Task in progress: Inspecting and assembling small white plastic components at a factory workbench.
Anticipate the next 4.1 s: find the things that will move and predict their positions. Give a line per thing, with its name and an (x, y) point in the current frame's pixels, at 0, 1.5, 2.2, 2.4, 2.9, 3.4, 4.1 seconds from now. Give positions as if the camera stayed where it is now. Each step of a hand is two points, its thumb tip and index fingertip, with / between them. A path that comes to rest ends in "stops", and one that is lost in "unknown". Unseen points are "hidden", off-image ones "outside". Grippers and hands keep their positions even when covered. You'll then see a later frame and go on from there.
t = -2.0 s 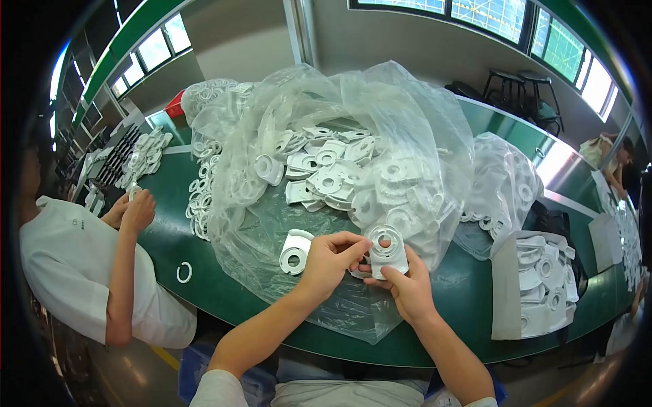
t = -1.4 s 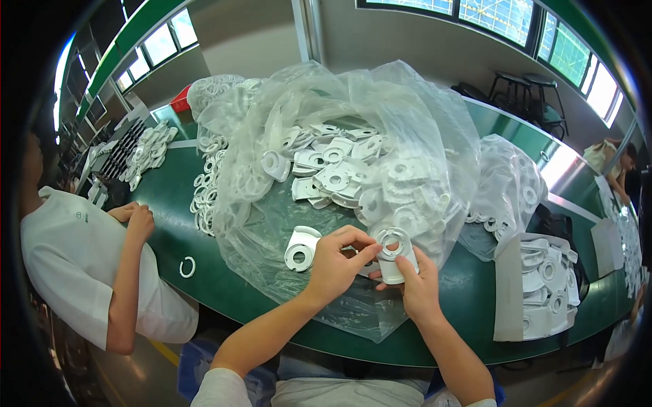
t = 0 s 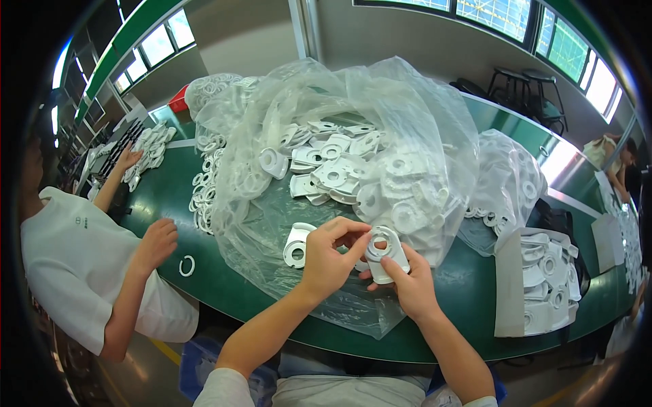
white plastic plate with hole: (385, 254) (396, 260) (391, 267) (397, 268) (393, 260) (497, 276) (578, 287)
left hand: (366, 238)/(369, 230) (377, 249)/(382, 237) (391, 264)/(393, 242) (386, 266)/(399, 245) (384, 270)/(398, 233) (372, 260)/(386, 243) (475, 345)/(496, 318)
right hand: (384, 262)/(374, 244) (405, 248)/(389, 246) (405, 251)/(394, 264) (412, 249)/(395, 262) (395, 267)/(386, 252) (502, 283)/(511, 264) (571, 283)/(578, 271)

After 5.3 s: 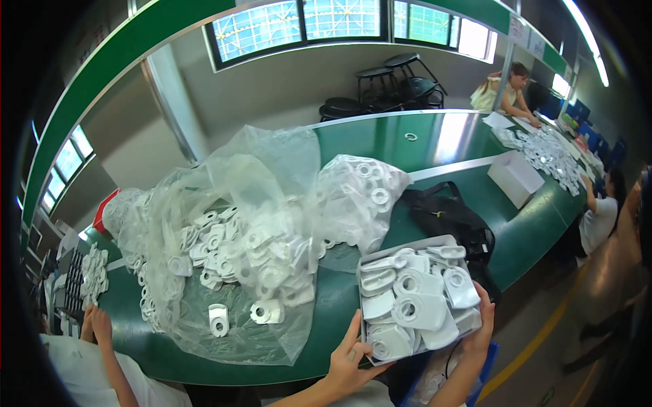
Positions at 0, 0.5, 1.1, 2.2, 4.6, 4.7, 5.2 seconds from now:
white cardboard box: (418, 300) (348, 333) (249, 350) (144, 311) (85, 252) (85, 252) (143, 280)
left hand: (389, 356)/(368, 350) (328, 393)/(308, 388) (249, 394)/(230, 374) (186, 367)/(182, 364) (187, 367)/(188, 364) stops
right hand: (493, 302)/(474, 283) (407, 317)/(399, 300) (317, 359)/(314, 322) (164, 300)/(177, 273) (238, 362)/(208, 358) (244, 285)/(227, 301) (175, 261)/(210, 245)

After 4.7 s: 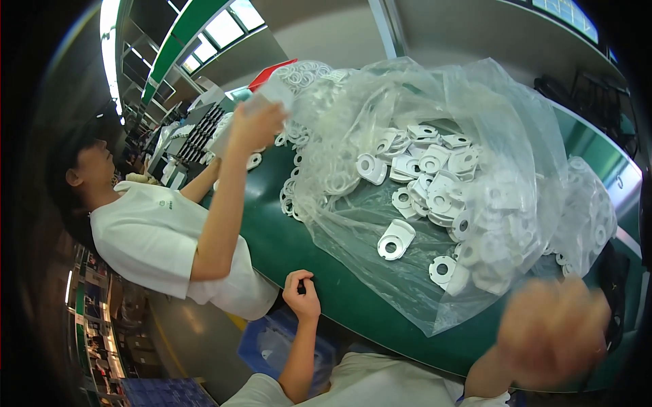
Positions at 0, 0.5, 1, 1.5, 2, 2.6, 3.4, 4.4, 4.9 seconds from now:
white cardboard box: (255, 117) (325, 175) (458, 149) (584, 330) (576, 312) (581, 319) stops
white plastic plate with hole: (395, 240) (395, 240) (395, 240) (395, 240) (387, 240) (456, 259) (461, 282) (455, 289) (451, 284)
white round plastic insert: hidden hidden hidden hidden hidden (544, 250) (469, 273) (457, 274) hidden
left hand: (302, 279)/(305, 277) (302, 279)/(304, 277) (295, 274)/(298, 273) (304, 278)/(308, 277) (386, 251)/(384, 241) (441, 249)/(446, 231) (448, 266)/(454, 260) (452, 283)/(464, 255) (444, 272)/(453, 253)
right hand: (577, 322)/(556, 335) (392, 174)/(427, 170) (489, 190)/(536, 164) (613, 350)/(610, 337) (615, 323)/(617, 315) (540, 245)/(547, 244) (488, 274)/(492, 269) (461, 274)/(469, 264) (541, 350)/(545, 361)

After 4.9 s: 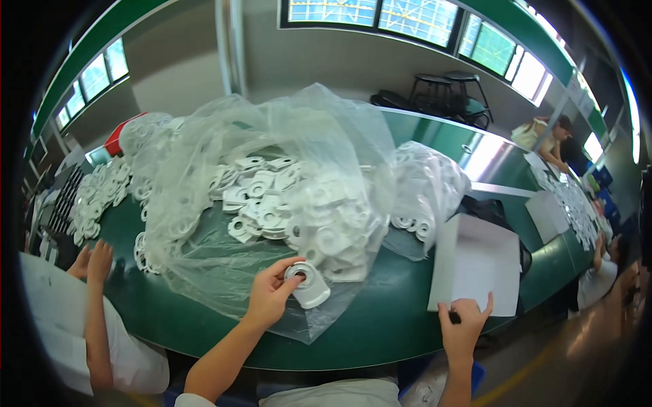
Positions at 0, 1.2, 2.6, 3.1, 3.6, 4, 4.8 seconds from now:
white plastic plate with hole: (308, 285) (318, 305) (313, 300) (316, 291) (313, 298) (317, 296) (319, 284)
white plastic split ring: hidden hidden (148, 270) (292, 275) (310, 285) (313, 284) (313, 273)
left hand: (299, 279)/(301, 259) (314, 304)/(318, 283) (152, 266)/(147, 263) (278, 260)/(283, 253) (305, 276)/(312, 265) (299, 279)/(306, 269) (301, 273)/(305, 265)
right hand: (445, 307)/(457, 312) (313, 296)/(306, 267) (304, 289)/(295, 288) (328, 260)/(296, 273) (309, 295)/(295, 279) (317, 299)/(306, 258) (317, 290)/(312, 253)

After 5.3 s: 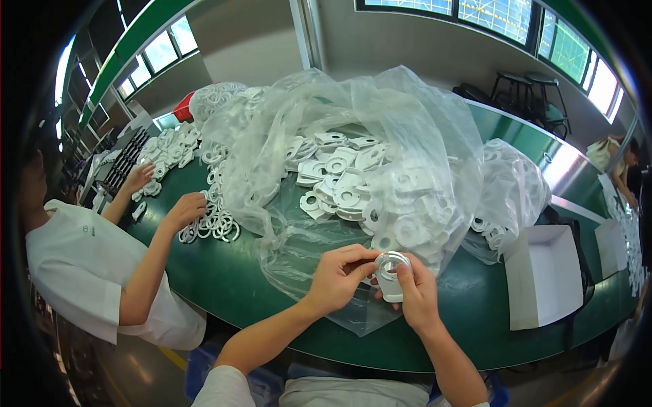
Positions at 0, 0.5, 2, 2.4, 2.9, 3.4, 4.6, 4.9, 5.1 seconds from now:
white plastic plate with hole: (392, 277) (390, 279) (388, 280) (401, 275) (484, 279) (547, 277) stops
white plastic plate with hole: hidden hidden hidden hidden (346, 192) (342, 194) (394, 243) (400, 246) (402, 247)
white round plastic insert: hidden hidden hidden hidden hidden (479, 225) (406, 246) (413, 247) (415, 246)
left hand: (375, 267)/(384, 257) (374, 264)/(381, 256) (381, 278)/(388, 251) (366, 248)/(376, 238) (346, 213)/(350, 200) (316, 194)/(323, 192) (370, 240)/(376, 237) (375, 244)/(383, 240) (376, 252)/(384, 242)
right hand: (402, 260)/(384, 259) (398, 262)/(382, 262) (400, 270)/(383, 267) (408, 280)/(404, 256) (569, 274)/(585, 261) (477, 232)/(484, 224) (421, 260)/(420, 250) (414, 261)/(414, 253) (418, 248)/(422, 238)

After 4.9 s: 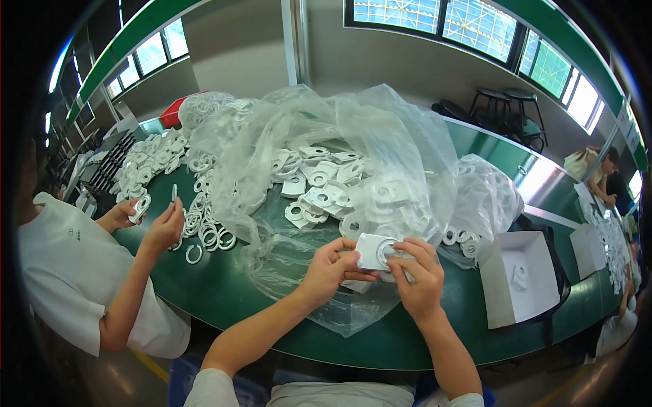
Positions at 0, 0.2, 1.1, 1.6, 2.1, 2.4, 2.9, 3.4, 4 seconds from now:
white plastic plate with hole: (377, 252) (379, 254) (366, 295) (362, 296) (359, 291) (361, 283) stops
white plastic split ring: hidden hidden (229, 238) (363, 265) (364, 280) (365, 272) (365, 271) (367, 271) (363, 266)
left hand: (354, 251)/(361, 248) (355, 259)/(362, 249) (230, 251)/(234, 246) (348, 270)/(350, 257) (353, 278)/(356, 265) (353, 275)/(355, 262) (355, 277)/(353, 260) (357, 283)/(354, 261) (348, 272)/(350, 262)
right hand: (391, 266)/(391, 258) (394, 254)/(398, 245) (377, 279)/(366, 275) (375, 283)/(363, 273) (374, 289)/(361, 269) (374, 282)/(365, 259) (366, 285)/(366, 251) (366, 288)/(370, 247) (364, 283)/(364, 261)

